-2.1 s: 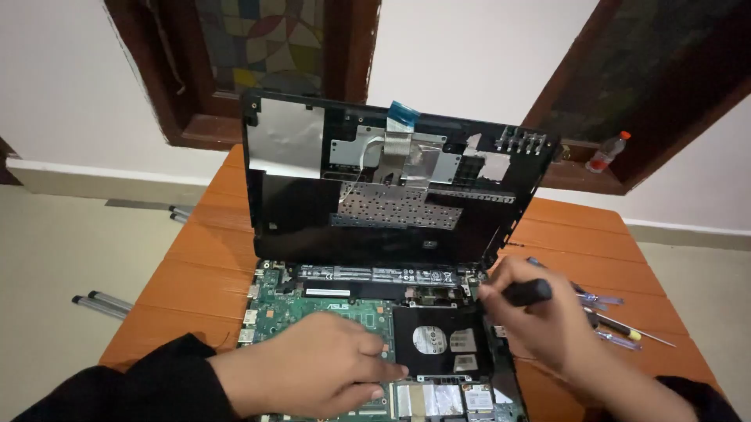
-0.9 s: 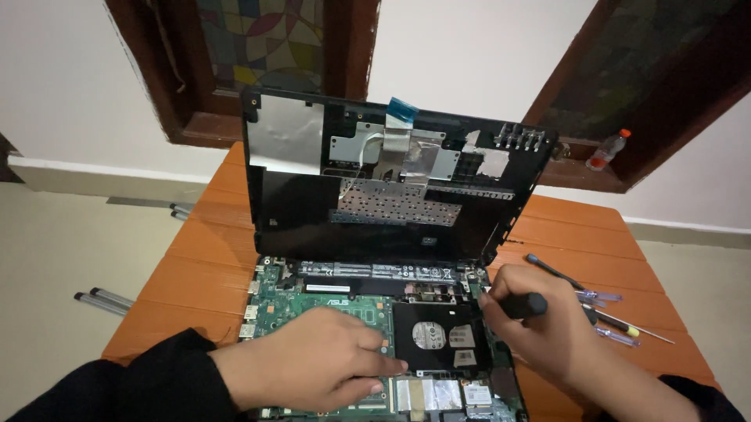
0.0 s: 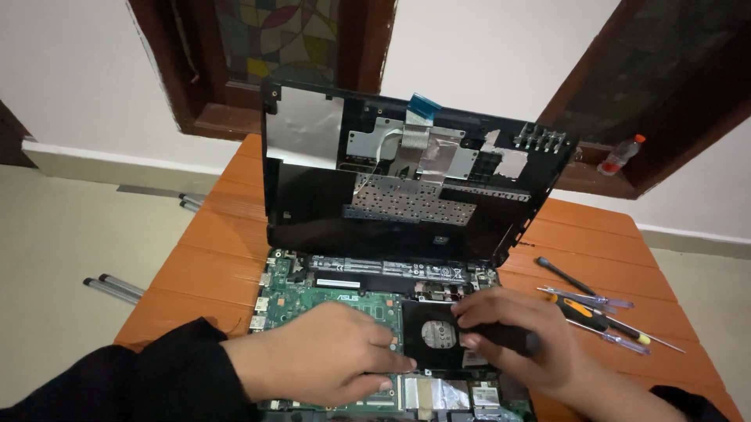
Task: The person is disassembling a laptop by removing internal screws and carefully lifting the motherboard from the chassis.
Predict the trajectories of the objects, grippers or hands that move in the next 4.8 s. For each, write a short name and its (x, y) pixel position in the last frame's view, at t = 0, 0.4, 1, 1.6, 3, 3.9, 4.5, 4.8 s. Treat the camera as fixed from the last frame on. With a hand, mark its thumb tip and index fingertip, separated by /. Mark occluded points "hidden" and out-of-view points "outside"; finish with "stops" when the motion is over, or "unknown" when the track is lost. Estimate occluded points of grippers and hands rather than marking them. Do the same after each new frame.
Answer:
black-handled screwdriver: (498, 335) (479, 376) (500, 400) (516, 364) (531, 312) (566, 366) (569, 341) (620, 365)
left hand: (387, 382)/(412, 367) (385, 382)/(409, 367) (388, 379)/(410, 364) (388, 379)/(412, 365) (389, 383)/(412, 364) (392, 385)/(409, 362) (471, 357)/(459, 364) (460, 357)/(455, 355)
right hand: (466, 341)/(462, 329) (450, 372)/(441, 357) (458, 395)/(454, 391) (477, 365)/(479, 371) (501, 305)/(494, 310) (538, 356)/(522, 362) (530, 340)/(523, 332) (595, 355)/(579, 363)

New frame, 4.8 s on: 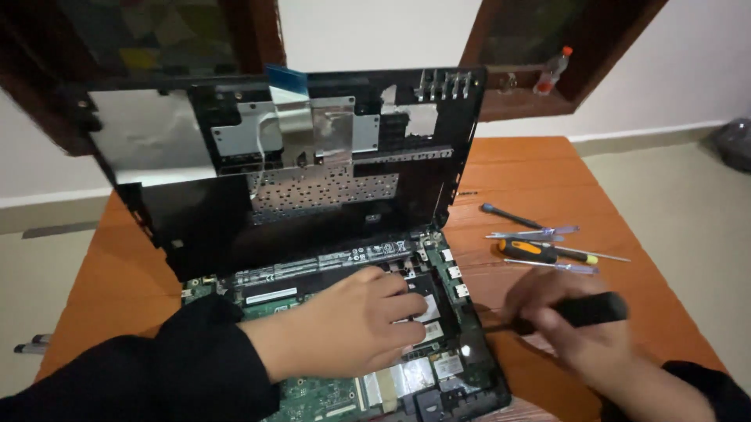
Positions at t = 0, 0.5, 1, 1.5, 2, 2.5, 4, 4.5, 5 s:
black-handled screwdriver: (563, 314) (550, 313) (547, 313) (544, 321) (527, 347) (510, 373) (552, 306) (537, 309) (533, 298)
left hand: (411, 342)/(407, 340) (414, 350)/(407, 339) (411, 350)/(404, 338) (409, 350)/(406, 337) (411, 348)/(411, 336) (415, 349)/(407, 338) (415, 350)/(388, 346) (407, 340)/(390, 347) (355, 358)/(355, 326)
right hand: (538, 313)/(526, 319) (515, 308)/(520, 320) (505, 309)/(508, 322) (496, 320)/(505, 330) (467, 420)/(479, 395) (465, 349)/(463, 337) (512, 295)/(509, 315) (487, 310)/(495, 321) (485, 318)/(497, 277)

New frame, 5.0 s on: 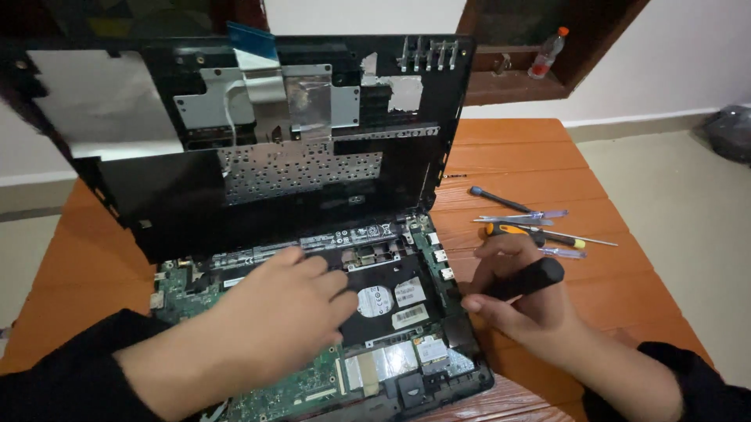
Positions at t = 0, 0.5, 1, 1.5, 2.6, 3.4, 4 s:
black-handled screwdriver: (516, 282) (509, 262) (480, 229) (453, 201) (448, 208) (438, 202) hidden
left hand: (336, 344)/(337, 311) (299, 340)/(284, 320) (293, 321)/(277, 319) (294, 325)/(276, 326) (296, 325)/(276, 325) (293, 377)/(313, 327) (298, 353)/(312, 325)
right hand: (467, 303)/(480, 262) (530, 255)/(491, 261) (480, 238)/(491, 195) (443, 209)/(439, 195) (438, 191)/(470, 200) (433, 216)/(420, 195) (453, 250)/(403, 226)

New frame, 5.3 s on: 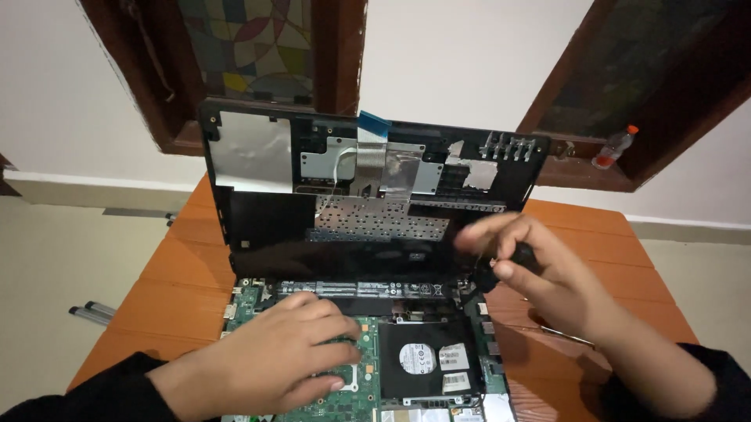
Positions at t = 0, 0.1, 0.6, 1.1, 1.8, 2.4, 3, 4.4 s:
black-handled screwdriver: (507, 265) (492, 282) (504, 251) (504, 263) (503, 259) (510, 254) (504, 264) (508, 261)
right hand: (501, 261)/(505, 264) (485, 298)/(479, 284) (484, 284)/(520, 206) (481, 281)/(506, 245) (480, 272)/(498, 250) (488, 268)/(507, 248) (486, 279)/(494, 257) (491, 271)/(500, 247)

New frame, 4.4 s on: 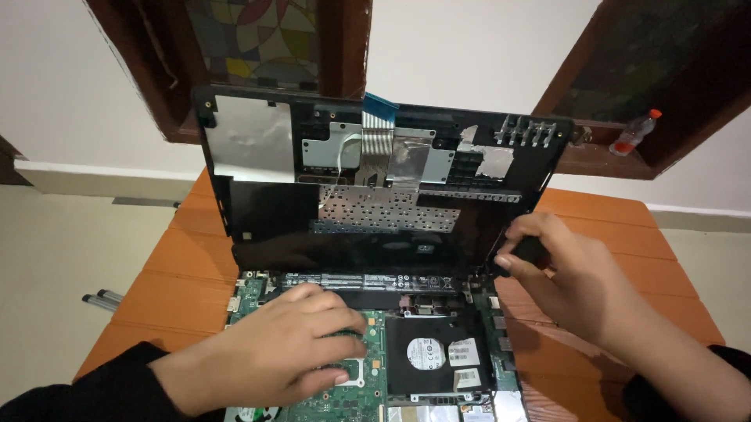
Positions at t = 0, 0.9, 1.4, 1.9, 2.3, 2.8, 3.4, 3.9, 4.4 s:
black-handled screwdriver: (523, 254) (515, 265) (527, 249) (536, 291) (540, 412) (563, 380) (559, 394) (570, 401) (575, 387)
right hand: (505, 264)/(515, 240) (541, 274)/(516, 243) (496, 250)/(516, 249) (593, 270)/(530, 264) outside/(586, 398) (580, 386)/(582, 352) outside/(573, 366) outside/(580, 388) (581, 398)/(598, 337)

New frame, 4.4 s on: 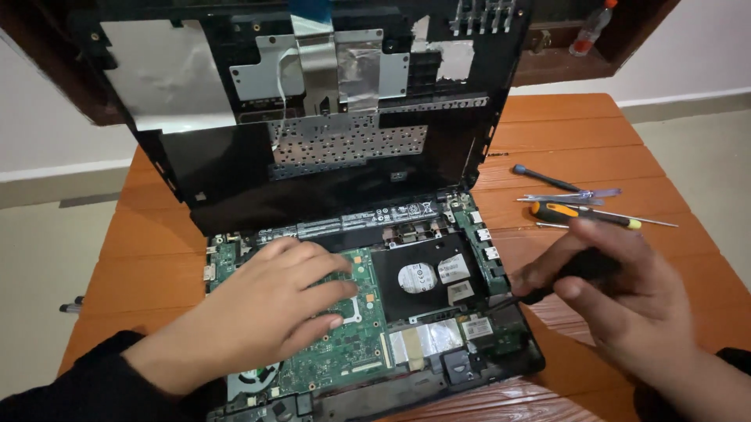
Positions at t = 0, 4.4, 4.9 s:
black-handled screwdriver: (563, 277) (354, 340) (354, 340)
right hand: (569, 286)/(580, 224) (379, 357)/(332, 299) (371, 353)/(327, 303)

